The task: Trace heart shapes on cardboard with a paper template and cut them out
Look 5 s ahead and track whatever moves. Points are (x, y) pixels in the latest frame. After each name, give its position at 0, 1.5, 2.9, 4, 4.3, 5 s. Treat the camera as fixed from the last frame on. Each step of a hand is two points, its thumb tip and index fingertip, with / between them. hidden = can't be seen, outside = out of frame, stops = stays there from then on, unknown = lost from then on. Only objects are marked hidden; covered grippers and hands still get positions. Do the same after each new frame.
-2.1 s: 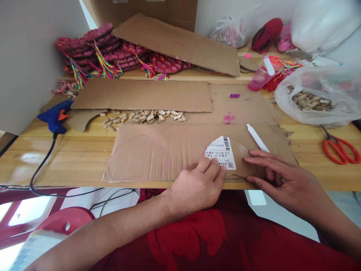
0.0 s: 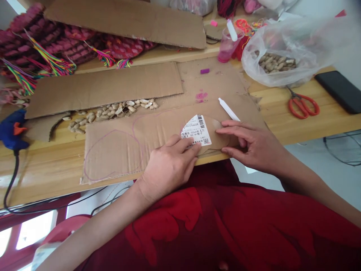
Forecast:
white marker pen: (229, 110) (229, 110) (229, 110) (229, 110) (230, 112) (253, 106)
left hand: (194, 157)/(199, 147) (199, 154)/(198, 148) (197, 154)/(198, 150) (202, 139)/(206, 147) (200, 141)/(204, 151) (198, 139)/(209, 143)
right hand: (223, 147)/(217, 132) (226, 147)/(218, 132) (225, 147)/(217, 132) (244, 122)/(242, 119) (229, 124)/(236, 122) (261, 102)/(269, 103)

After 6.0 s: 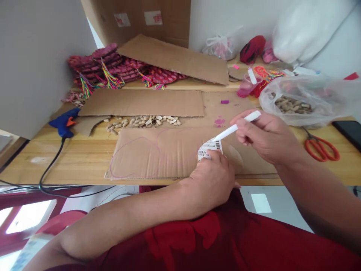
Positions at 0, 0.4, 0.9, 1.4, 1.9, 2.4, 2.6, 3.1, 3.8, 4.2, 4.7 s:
white marker pen: (237, 126) (206, 134) (196, 144) (199, 135) (195, 142) (190, 152) (191, 147) (192, 147) (197, 138) (206, 131) (207, 132)
left hand: (239, 182)/(220, 163) (221, 167)/(222, 158) (218, 169)/(227, 162) (218, 166)/(220, 162) (218, 168)/(223, 163) (219, 168)/(228, 157) (219, 170)/(225, 161) (219, 169)/(226, 159) (220, 167)/(221, 161) (224, 168)/(225, 156) (222, 168)/(223, 155)
right hand: (233, 120)/(232, 125) (200, 135)/(204, 138) (191, 146)/(197, 150) (194, 135)/(199, 140) (189, 142)/(196, 147) (187, 154)/(195, 159) (186, 150)/(195, 155) (188, 149)/(195, 154) (192, 140)/(198, 143) (201, 131)/(205, 135) (203, 132)/(206, 137)

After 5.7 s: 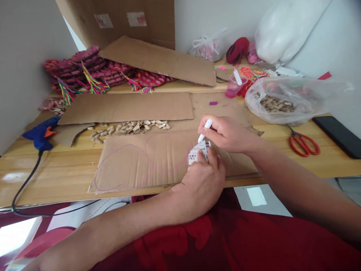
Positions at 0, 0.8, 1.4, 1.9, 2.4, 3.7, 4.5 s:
white marker pen: (205, 131) (210, 129) (214, 128) (212, 128) (228, 134) (235, 137) (251, 149)
left hand: (214, 176)/(218, 155) (215, 175)/(217, 155) (213, 174)/(216, 153) (214, 175)/(215, 156) (214, 174)/(215, 155) (206, 164)/(213, 157) (211, 165)/(212, 161)
right hand: (201, 130)/(204, 135) (206, 128)/(209, 132) (209, 127)/(211, 131) (208, 128)/(210, 132) (222, 134)/(224, 137) (230, 135)/(231, 139) (246, 146)/(246, 153)

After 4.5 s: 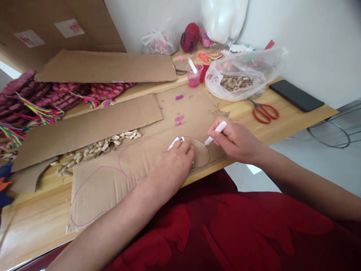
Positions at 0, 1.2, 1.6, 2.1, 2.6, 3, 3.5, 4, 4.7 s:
white marker pen: (215, 133) (216, 136) (225, 149) (225, 153) (226, 158) (223, 166) (223, 166) (226, 162) (224, 163)
left hand: (189, 159)/(190, 155) (190, 158)/(198, 151) (190, 159)/(194, 155) stops
right hand: (210, 133)/(213, 138) (210, 136)/(212, 141) (219, 150)/(220, 154) (219, 151)/(221, 156) (220, 156)/(222, 162) (217, 165)/(217, 168) (217, 164)/(217, 167) stops

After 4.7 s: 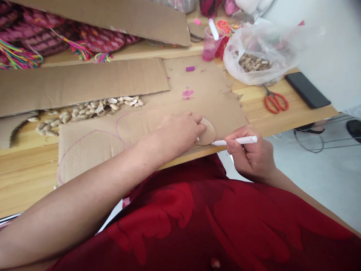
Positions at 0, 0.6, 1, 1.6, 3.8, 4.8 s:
white marker pen: (235, 142) (240, 139) (239, 129) (235, 120) (216, 146) (217, 145)
right hand: (229, 140)/(227, 143) (234, 137)/(232, 140) (234, 128)/(233, 130) (230, 120)/(232, 127) (208, 149)/(209, 150) (211, 148)/(211, 149)

